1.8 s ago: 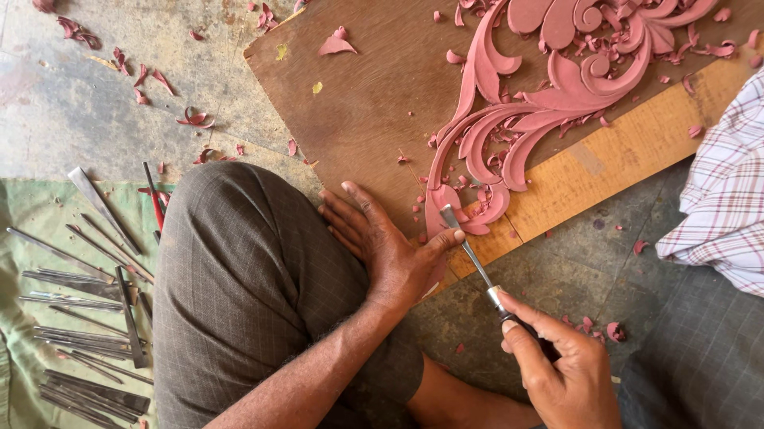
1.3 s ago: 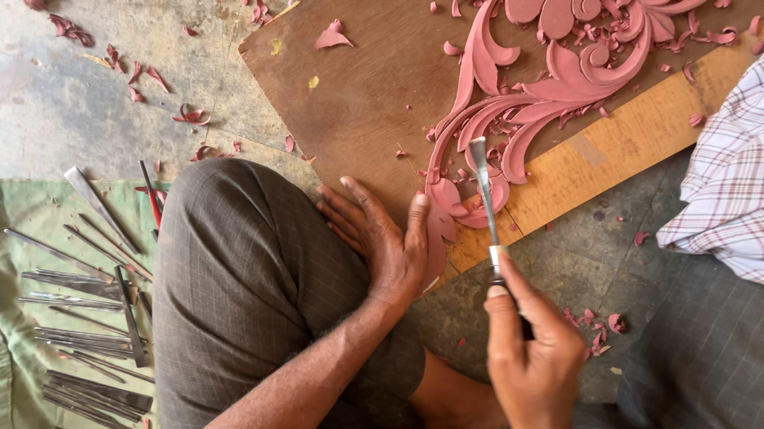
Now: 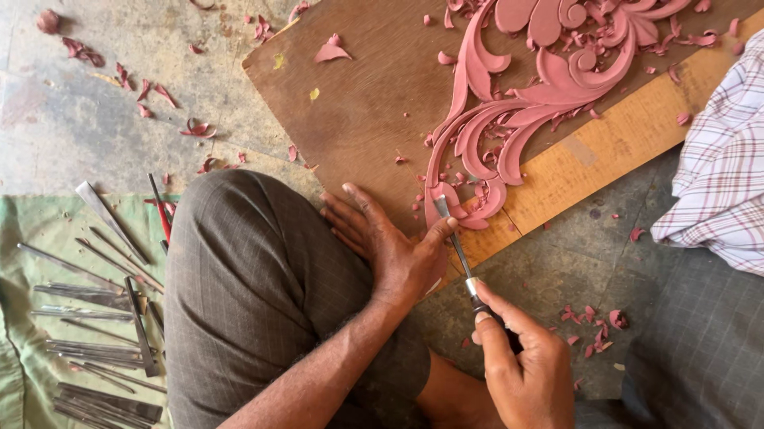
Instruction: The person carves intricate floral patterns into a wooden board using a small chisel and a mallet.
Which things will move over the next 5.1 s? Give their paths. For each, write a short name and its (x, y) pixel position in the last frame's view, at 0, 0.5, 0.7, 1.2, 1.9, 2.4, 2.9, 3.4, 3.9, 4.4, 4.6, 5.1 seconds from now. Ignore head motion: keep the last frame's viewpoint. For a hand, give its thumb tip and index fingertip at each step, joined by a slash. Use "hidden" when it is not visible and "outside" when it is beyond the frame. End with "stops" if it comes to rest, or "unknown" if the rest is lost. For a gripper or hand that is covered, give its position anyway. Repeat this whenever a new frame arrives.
steel chisel with dark wooden handle: (473, 288) (458, 288) (452, 284) (455, 282) (504, 297) (503, 282) (475, 272) (470, 271) (565, 280) (348, 176) (359, 162) (384, 161)
left hand: (453, 221)/(345, 186) (450, 216)/(343, 188) (446, 210)/(342, 187) (447, 209)/(343, 184) (457, 227)/(337, 185) (465, 225)/(342, 187) (453, 214)/(342, 188) (451, 214)/(343, 188) (440, 236)/(449, 196) (419, 203)/(414, 193) (422, 177)/(402, 171) (433, 184)/(407, 179)
right hand: (484, 316)/(480, 282) (462, 315)/(463, 284) (457, 311)/(458, 280) (457, 308)/(457, 276) (516, 326)/(511, 285) (513, 306)/(507, 280) (485, 298)/(482, 270) (477, 298)/(473, 270) (580, 328)/(593, 271) (444, 196)/(459, 147) (151, 280)/(133, 253) (181, 62)/(201, 65)

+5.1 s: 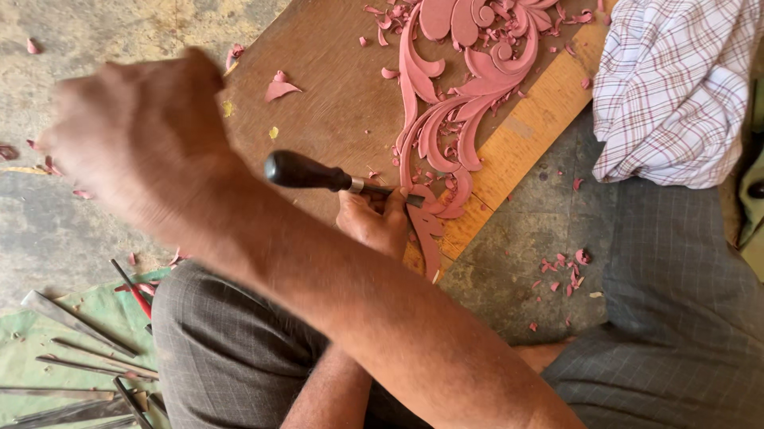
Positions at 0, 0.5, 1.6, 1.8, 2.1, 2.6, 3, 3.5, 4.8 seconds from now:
steel chisel with dark wooden handle: (353, 185) (361, 199) (370, 218) (377, 226) (380, 231) (375, 235) (376, 226) (385, 231) (354, 217)
left hand: (403, 193)/(380, 195) (403, 191)/(384, 199) (410, 204)/(394, 209) (409, 204)/(393, 211) (410, 203)/(392, 214) (409, 204)/(392, 214) (413, 208)/(392, 215) (418, 211)/(399, 217) (393, 202)/(383, 211)
right hand: (139, 140)/(160, 138) (255, 192)/(271, 172) (270, 270)/(260, 252) (262, 271)/(241, 247) (232, 266)/(226, 259) (215, 317)/(188, 315) (259, 290)/(244, 274) (245, 296)/(252, 301) (166, 375)/(225, 355)

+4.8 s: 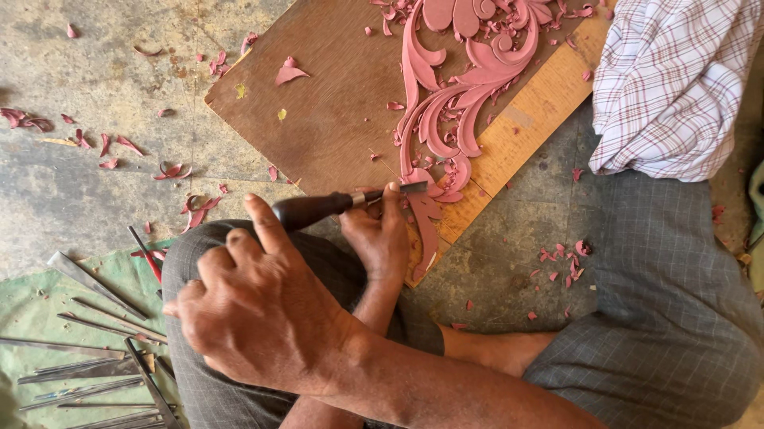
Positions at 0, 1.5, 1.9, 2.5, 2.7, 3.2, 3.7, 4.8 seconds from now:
steel chisel with dark wooden handle: (355, 200) (370, 197) (375, 205) (385, 220) (384, 217) (407, 227) (520, 282) (495, 220)
left hand: (393, 187)/(382, 196) (395, 184)/(389, 190) (400, 191)/(395, 199) (404, 201)/(398, 209) (403, 201)/(396, 212) (424, 218)/(406, 213) (469, 277)/(454, 240) (430, 203)/(313, 216)
right hand: (171, 318)/(226, 307) (274, 230)/(263, 216) (251, 240)/(238, 238) (244, 258)/(284, 279) (211, 259)/(292, 299) (323, 260)/(331, 267) (553, 314)/(535, 272) (519, 235)/(500, 218)

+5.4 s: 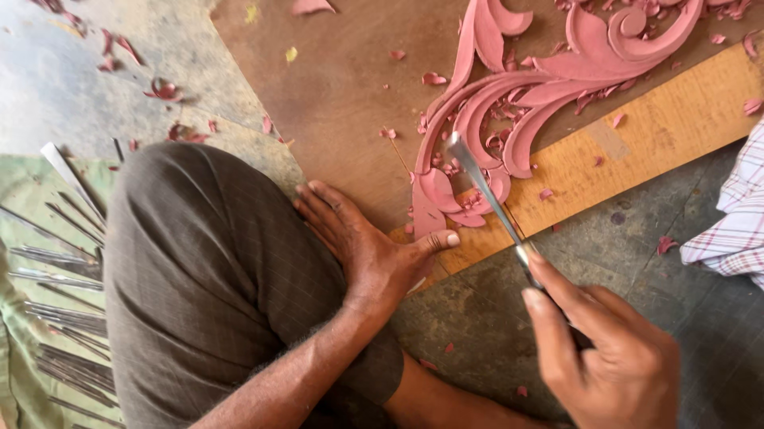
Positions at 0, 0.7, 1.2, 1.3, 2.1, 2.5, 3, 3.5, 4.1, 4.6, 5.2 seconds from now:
steel chisel with dark wooden handle: (526, 255) (496, 293) (521, 313) (495, 299) (488, 299) (494, 276) (469, 299) (456, 288) (455, 279) (502, 305) (521, 300)
left hand: (452, 235)/(311, 185) (452, 228)/(314, 186) (448, 232)/(311, 163) (455, 229)/(311, 159) (456, 223)/(308, 158) (420, 189)/(308, 154) (451, 219)/(308, 157) (443, 208)/(308, 153) (430, 192)/(312, 154) (456, 235)/(311, 166) (459, 231)/(316, 165)
right hand: (531, 293)/(539, 250) (495, 324)/(501, 287) (526, 355)/(535, 310) (506, 347)/(509, 306) (493, 339)/(497, 302) (497, 315)/(507, 282) (472, 336)/(476, 301) (460, 320)/(466, 285) (461, 318)/(468, 281) (521, 345)/(514, 308) (545, 339)/(534, 301)

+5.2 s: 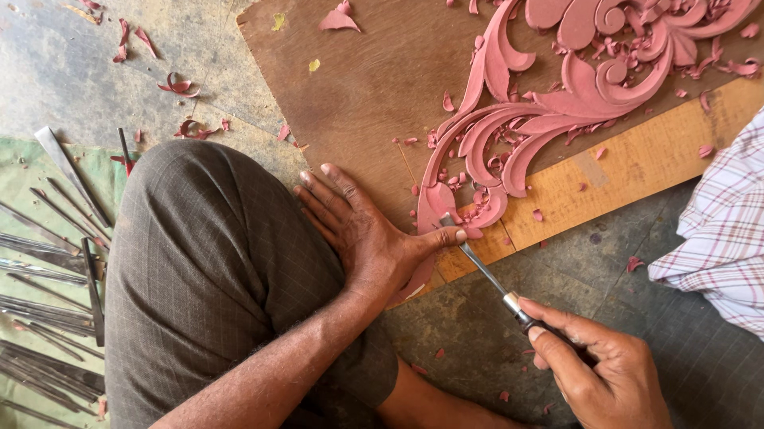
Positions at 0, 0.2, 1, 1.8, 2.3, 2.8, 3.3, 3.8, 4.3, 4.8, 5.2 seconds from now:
steel chisel with dark wooden handle: (513, 304) (502, 298) (500, 300) (483, 289) (476, 285) (529, 299) (547, 298) (562, 299) (488, 364) (362, 171) (359, 164)
left hand: (458, 238)/(325, 172) (455, 228)/(324, 169) (456, 229)/(325, 170) (449, 221)/(323, 166) (444, 219)/(322, 166) (445, 242)/(324, 167) (449, 261)/(389, 182) (468, 304)/(480, 254) (428, 362)/(434, 346) (417, 201)/(402, 195) (407, 194)/(397, 188)
right hand: (536, 340)/(525, 305) (524, 334)/(515, 298) (518, 332)/(512, 296) (500, 321)/(497, 288) (492, 323)/(491, 287) (545, 338)/(546, 301) (558, 340)/(560, 301) (574, 343)/(577, 304) (537, 375)/(533, 319) (9, 190)/outside (164, 63)/(182, 64)

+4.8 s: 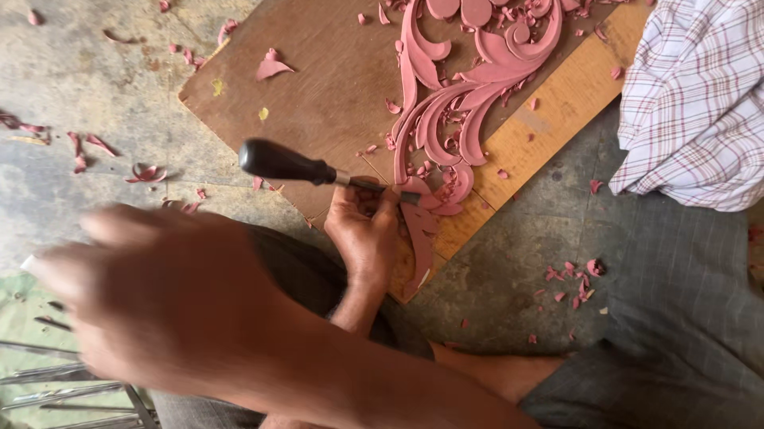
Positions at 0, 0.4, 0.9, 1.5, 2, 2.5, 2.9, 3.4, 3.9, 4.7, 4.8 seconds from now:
steel chisel with dark wooden handle: (339, 178) (334, 173) (336, 176) (343, 190) (355, 206) (567, 342) (598, 323) (607, 339) (604, 359) (473, 259) (366, 184)
left hand: (394, 186)/(380, 185) (383, 183)/(373, 181) (382, 186)/(373, 183) (388, 197)/(378, 195) (392, 200)/(384, 198) (495, 340)/(525, 325) (454, 258)/(443, 215) (480, 269)/(475, 244) (487, 234)/(467, 220) (439, 297)/(447, 290) (413, 231)/(411, 229)
right hand: (85, 270)/(55, 238) (146, 142)/(163, 137) (226, 168)/(232, 161) (215, 202)/(232, 193) (250, 230)/(264, 206) (551, 356)/(582, 324) (587, 358)/(596, 321) (596, 362)/(612, 331) (592, 377)/(606, 346) (582, 300)/(619, 229) (452, 256)/(483, 219)

